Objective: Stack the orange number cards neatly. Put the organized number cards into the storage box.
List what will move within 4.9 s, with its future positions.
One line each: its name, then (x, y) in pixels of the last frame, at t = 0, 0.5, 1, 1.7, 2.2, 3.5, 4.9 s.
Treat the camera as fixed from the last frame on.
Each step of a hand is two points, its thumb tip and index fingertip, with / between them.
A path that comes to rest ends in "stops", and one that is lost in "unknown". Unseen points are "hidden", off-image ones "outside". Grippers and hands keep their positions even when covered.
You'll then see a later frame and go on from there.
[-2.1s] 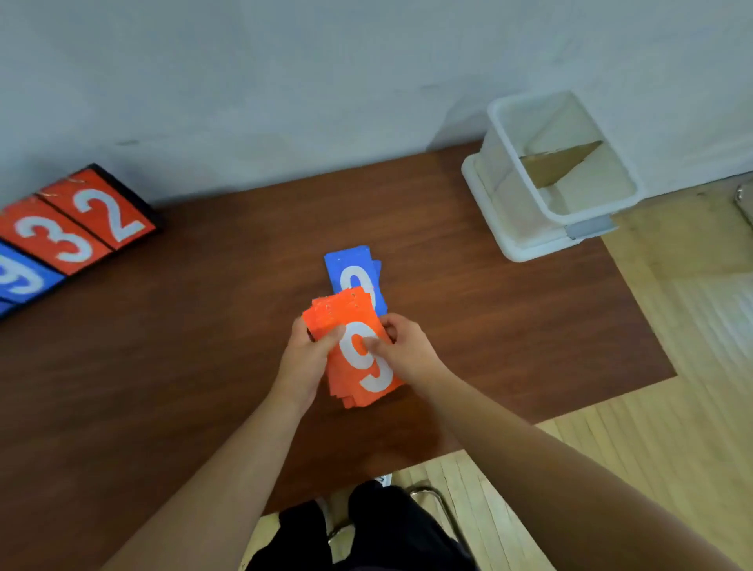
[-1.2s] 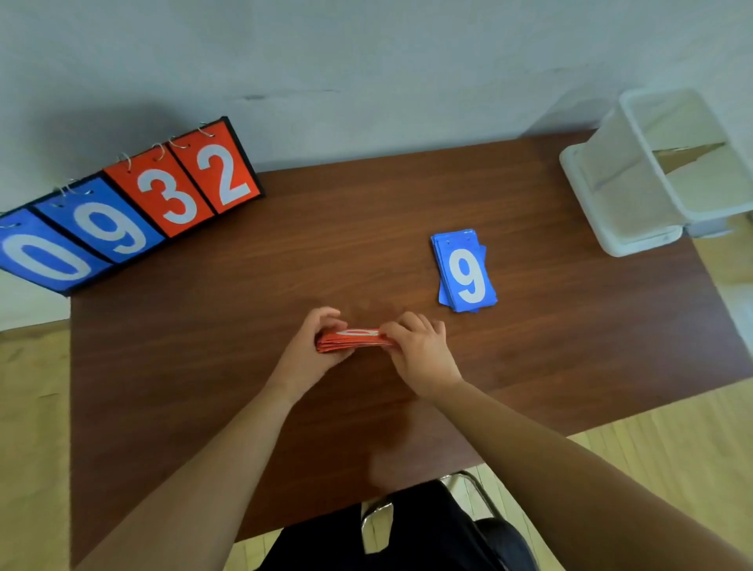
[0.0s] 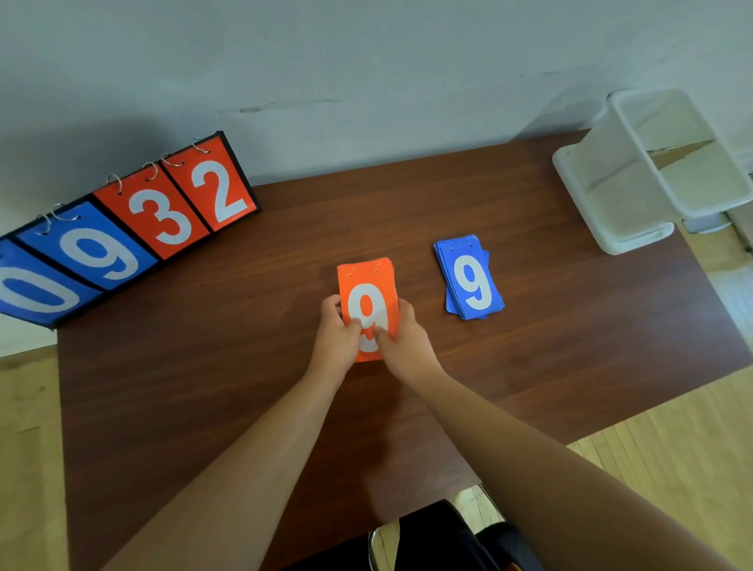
stack of orange number cards: (368, 308) (371, 291) (365, 295) stops
white storage box with cardboard divider: (666, 162) (666, 162) (666, 162) (665, 163) (671, 164) (635, 281) (644, 284)
left hand: (356, 315)/(342, 296) (362, 298)/(344, 282) (471, 199)/(461, 192) (681, 178)/(667, 182) (693, 201)/(675, 193) (582, 257)/(573, 287) (474, 252)/(467, 227)
right hand: (376, 322)/(392, 298) (385, 305)/(398, 280) (565, 196)/(565, 180) (750, 189)/outside outside (744, 246)/(741, 235) (479, 280)/(471, 264)

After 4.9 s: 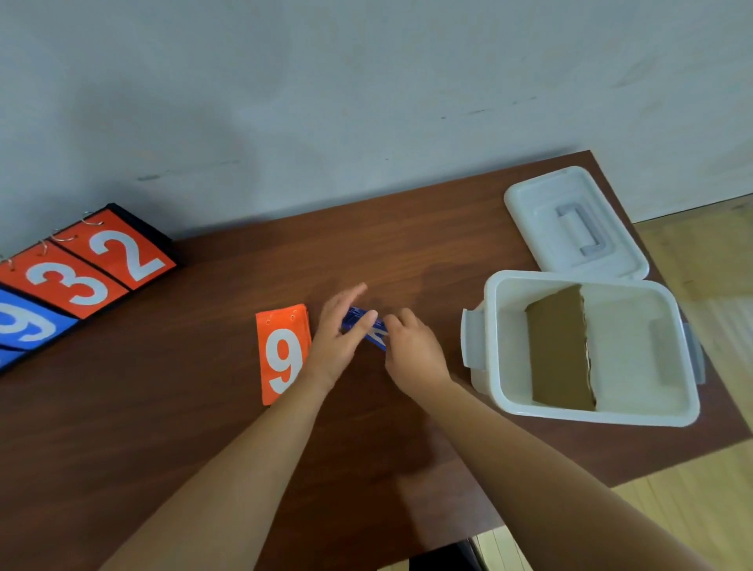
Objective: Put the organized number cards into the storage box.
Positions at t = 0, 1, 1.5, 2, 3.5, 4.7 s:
stack of orange number cards: (284, 354) (284, 354) (284, 354) (284, 354) (291, 352) (490, 283)
stack of blue number cards: (368, 330) (551, 325) (518, 342) (503, 349) (512, 354) (512, 354)
left hand: (373, 315)/(368, 288) (514, 293)/(510, 248) (494, 328)/(485, 293) (494, 328)/(488, 294) (271, 347)/(257, 341) (487, 271)/(467, 241)
right hand: (389, 342)/(383, 324) (581, 315)/(575, 302) (542, 337)/(555, 322) (517, 369)/(521, 352) (304, 348)/(325, 339) (529, 278)/(531, 260)

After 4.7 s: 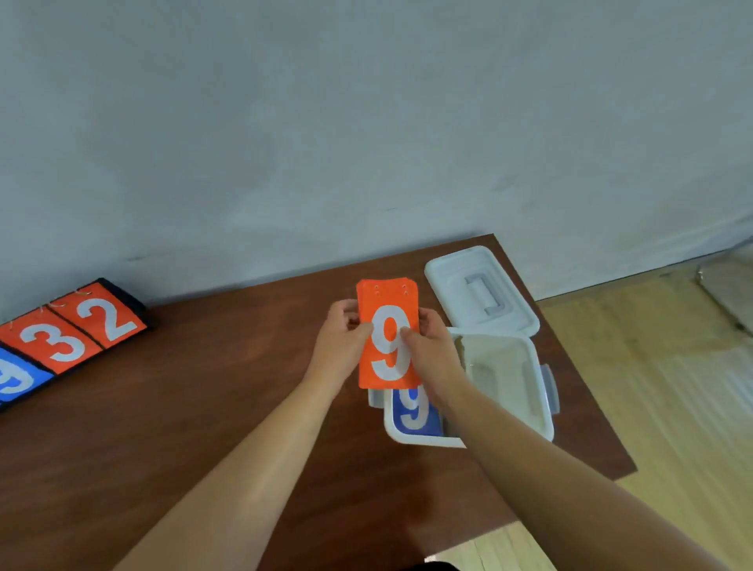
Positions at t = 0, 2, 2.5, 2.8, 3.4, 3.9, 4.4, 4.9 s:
stack of orange number cards: (388, 333) (477, 400) (474, 406) (474, 406) (474, 406) (474, 406) hidden hidden
white box lid with gray handle: (481, 293) (481, 293) (481, 293) (481, 294) (485, 271) (463, 320) (464, 376) (459, 383)
left hand: (369, 321)/(359, 301) (495, 393)/(485, 393) (485, 275)/(475, 281) (476, 282)/(448, 292) (469, 266)/(463, 275) (406, 306)/(398, 309) (398, 380)/(382, 383) (407, 397)/(396, 388)
right hand: (402, 326)/(406, 314) (539, 363)/(535, 353) (540, 305)/(546, 298) (520, 305)/(537, 295) (548, 283)/(549, 265) (557, 306)/(560, 300) (550, 363)/(552, 347) (539, 369)/(560, 356)

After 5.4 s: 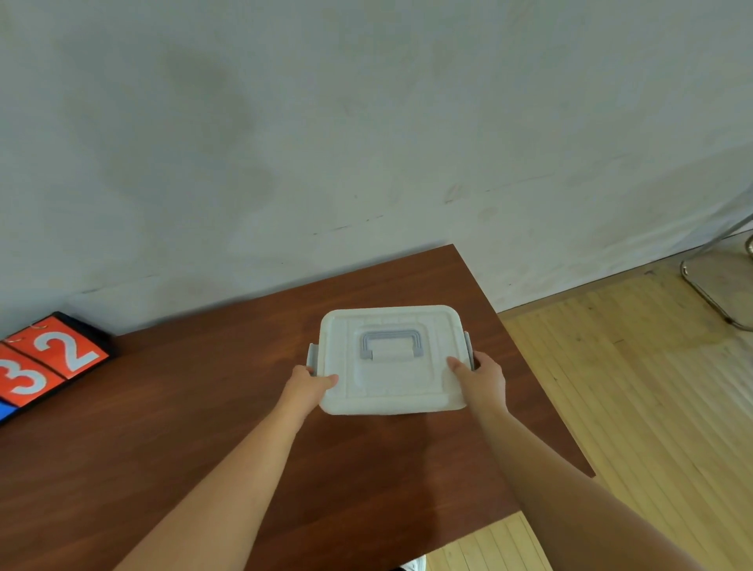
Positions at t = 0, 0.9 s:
left hand: (336, 378)/(311, 371) (331, 366)/(322, 354)

